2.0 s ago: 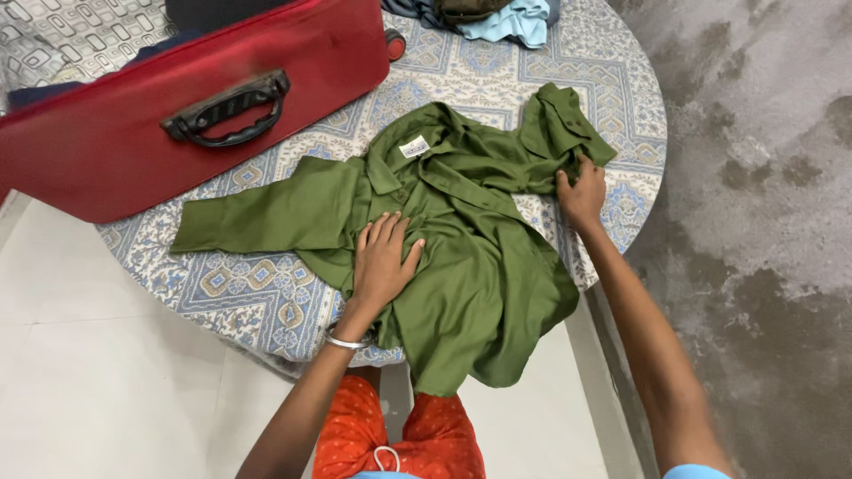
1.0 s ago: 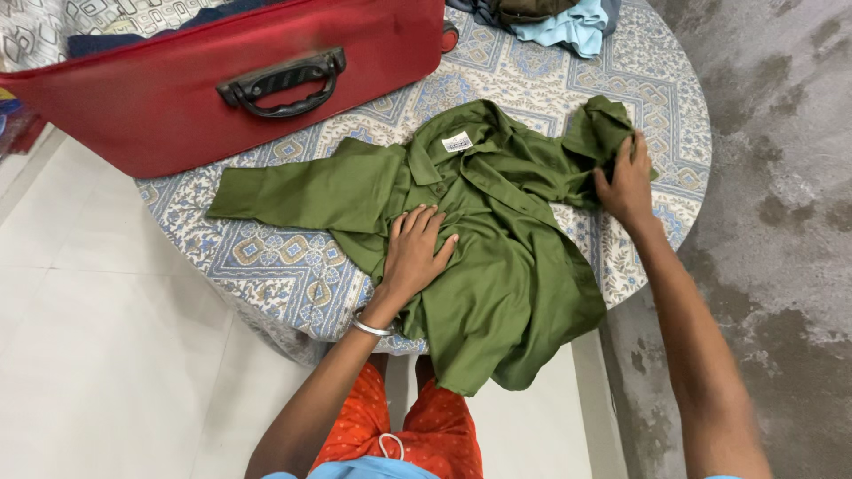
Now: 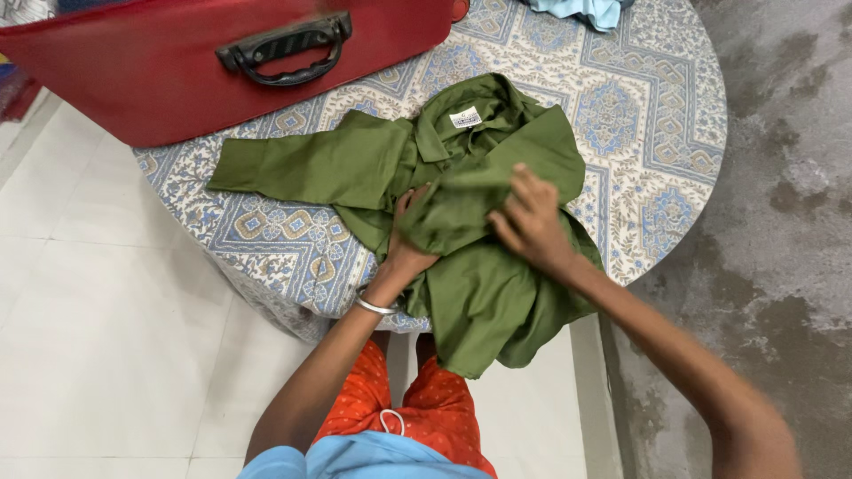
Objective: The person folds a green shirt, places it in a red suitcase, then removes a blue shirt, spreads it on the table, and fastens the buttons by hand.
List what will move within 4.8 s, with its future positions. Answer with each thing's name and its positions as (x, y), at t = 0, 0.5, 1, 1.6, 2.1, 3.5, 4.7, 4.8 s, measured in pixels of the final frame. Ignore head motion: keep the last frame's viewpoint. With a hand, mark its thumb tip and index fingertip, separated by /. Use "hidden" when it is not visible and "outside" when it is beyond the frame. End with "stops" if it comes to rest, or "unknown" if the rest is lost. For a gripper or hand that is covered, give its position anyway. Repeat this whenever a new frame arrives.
olive green button-up shirt: (473, 210) (483, 205) (487, 209) (492, 209) (489, 207) (467, 211) (430, 239) (435, 239)
left hand: (457, 232)/(451, 199) (462, 212)/(450, 190) (465, 214)/(453, 193) (466, 217)/(455, 195) (468, 214)/(457, 194) (314, 117)/(330, 115) (199, 230)/(182, 219) (228, 230)/(213, 216)
right hand: (497, 218)/(507, 201) (655, 121)/(707, 106) (529, 206)/(552, 198) (665, 139)/(725, 138) (532, 174)/(544, 162) (584, 169)/(572, 166) (660, 133)/(654, 115) (622, 126)/(619, 116)

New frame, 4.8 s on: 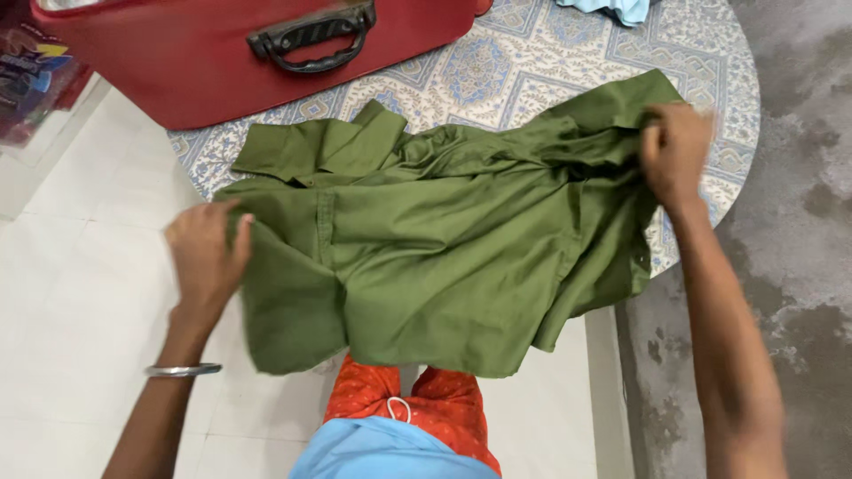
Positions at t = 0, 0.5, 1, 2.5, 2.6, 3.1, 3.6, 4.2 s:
olive green button-up shirt: (453, 233) (467, 227) (461, 230) (495, 244) (500, 237) outside outside hidden
left hand: (251, 216)/(237, 202) (424, 205)/(395, 183) (400, 170)/(387, 174) (436, 207)/(417, 216) (446, 191)/(432, 199) outside unknown
right hand: (650, 123)/(648, 113) (538, 179)/(567, 126) (561, 176)/(574, 164) (566, 248)/(571, 234) (582, 219)/(584, 213) outside outside unknown

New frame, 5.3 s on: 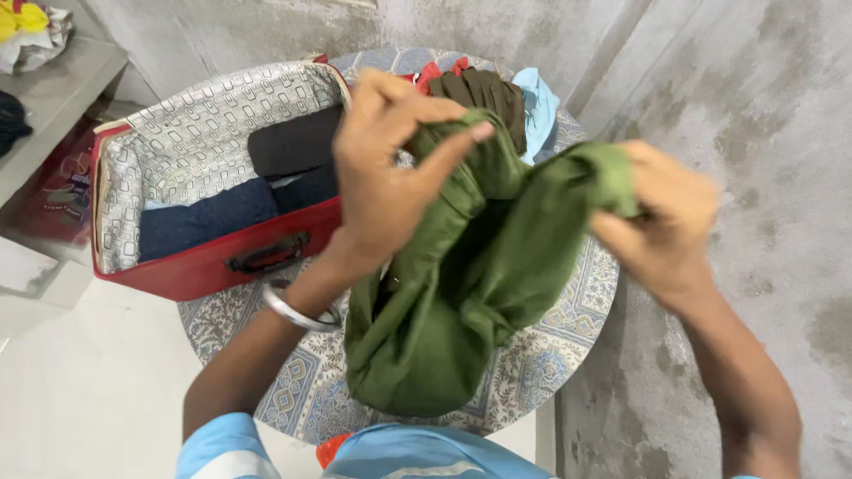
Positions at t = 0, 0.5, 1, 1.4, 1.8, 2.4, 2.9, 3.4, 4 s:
olive green button-up shirt: (459, 266) (462, 262) (444, 312) (488, 281) (493, 291) (476, 277) (495, 296) (471, 269) (527, 255)
left hand: (476, 134)/(455, 119) (504, 200)/(493, 117) (497, 243)/(492, 246) (491, 281)/(513, 202) (487, 246)/(524, 218) (474, 259)/(480, 169) (452, 304)/(487, 229) (455, 217)/(486, 178) (483, 267)/(506, 194)
right hand: (584, 194)/(586, 169) (534, 183)/(521, 160) (505, 238)/(496, 204) (496, 248)/(507, 216) (529, 231)/(504, 209) (522, 244)/(494, 213) (497, 266)/(486, 242) (524, 241)/(520, 209) (546, 279)/(540, 247)

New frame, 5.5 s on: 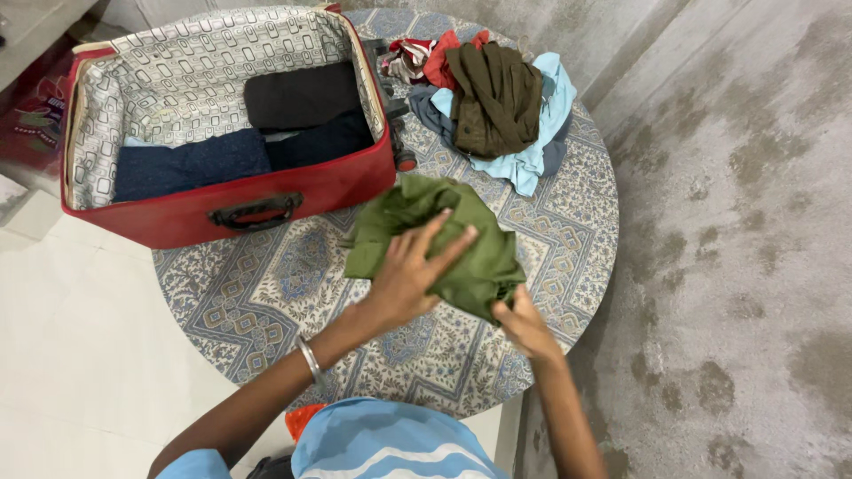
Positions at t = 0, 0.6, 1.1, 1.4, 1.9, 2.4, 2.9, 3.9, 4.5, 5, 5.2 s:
olive green button-up shirt: (439, 246) (459, 229) (413, 253) (417, 287) (474, 114) (455, 95) stops
left hand: (454, 293)/(464, 226) (467, 303)/(407, 210) (417, 275)/(370, 225) (396, 292)/(382, 257) (371, 327)/(371, 319) (377, 333)/(374, 329) (374, 341)/(365, 331) (383, 351)/(381, 337) (314, 312)/(315, 301) (228, 231)/(243, 223) (195, 159)/(208, 156)
right hand: (496, 302)/(498, 255) (491, 274)/(473, 256) (417, 295)/(446, 246) (430, 300)/(423, 294) (493, 140)/(480, 146) (437, 293)/(428, 297) (422, 318)/(408, 316) (404, 331)/(384, 335) (332, 296)/(312, 308) (268, 264)/(256, 275) (218, 209)/(209, 225)

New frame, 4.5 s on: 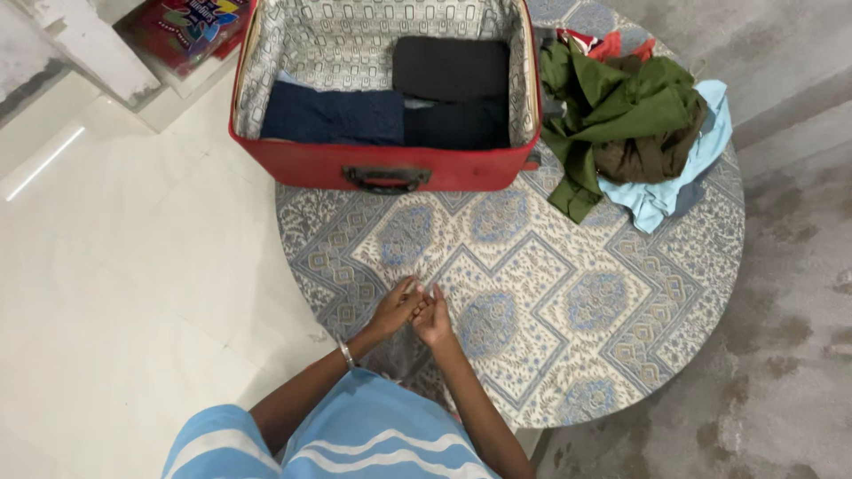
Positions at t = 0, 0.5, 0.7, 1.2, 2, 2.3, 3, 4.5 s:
navy blue speckled shirt: (333, 116) (333, 116) (333, 116) (340, 117) (402, 27) (407, 186) (416, 289) (507, 316)
left hand: (421, 290)/(420, 277) (380, 197)/(389, 190) (370, 119)/(378, 117) (371, 103)/(348, 80) (357, 35)/(366, 9) (376, 132)/(388, 111) (390, 288)/(401, 268) (556, 257)/(561, 234)
right hand: (436, 277)/(415, 283) (388, 230)/(376, 237) (374, 171)/(360, 184) (397, 105)/(405, 113) (367, 174)/(366, 164) (442, 213)/(425, 201) (504, 319)/(481, 293) (601, 237)/(618, 213)

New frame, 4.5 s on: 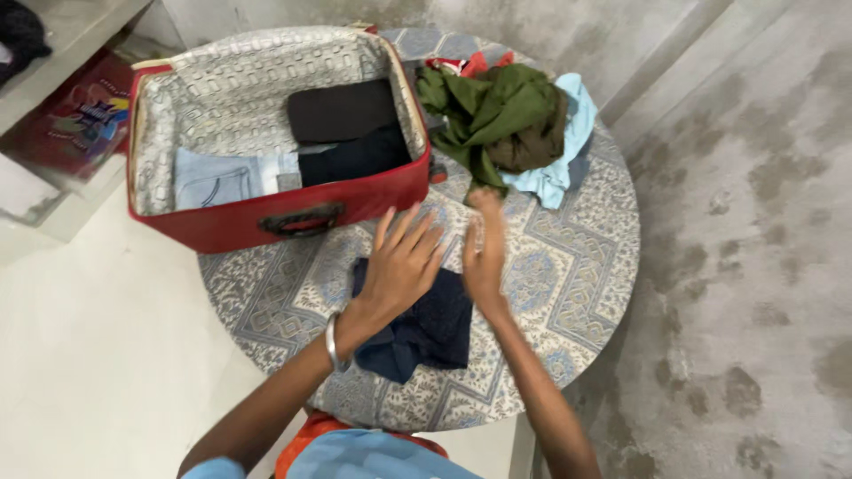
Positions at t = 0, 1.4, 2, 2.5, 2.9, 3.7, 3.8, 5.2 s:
navy blue speckled shirt: (415, 319) (404, 335) stops
left hand: (437, 254)/(436, 233) (401, 318)/(397, 300) (398, 319)/(394, 313) (398, 317)/(394, 311) (397, 314)/(393, 310) (396, 313)/(394, 309) (396, 312)/(394, 308) (405, 320)/(396, 296)
right hand: (471, 225)/(476, 200) (439, 317)/(439, 303) (439, 314)/(439, 302) (438, 314)/(439, 302) (440, 313)/(440, 301) (441, 312)/(443, 301) (441, 312)/(442, 301) (437, 318)/(438, 307)

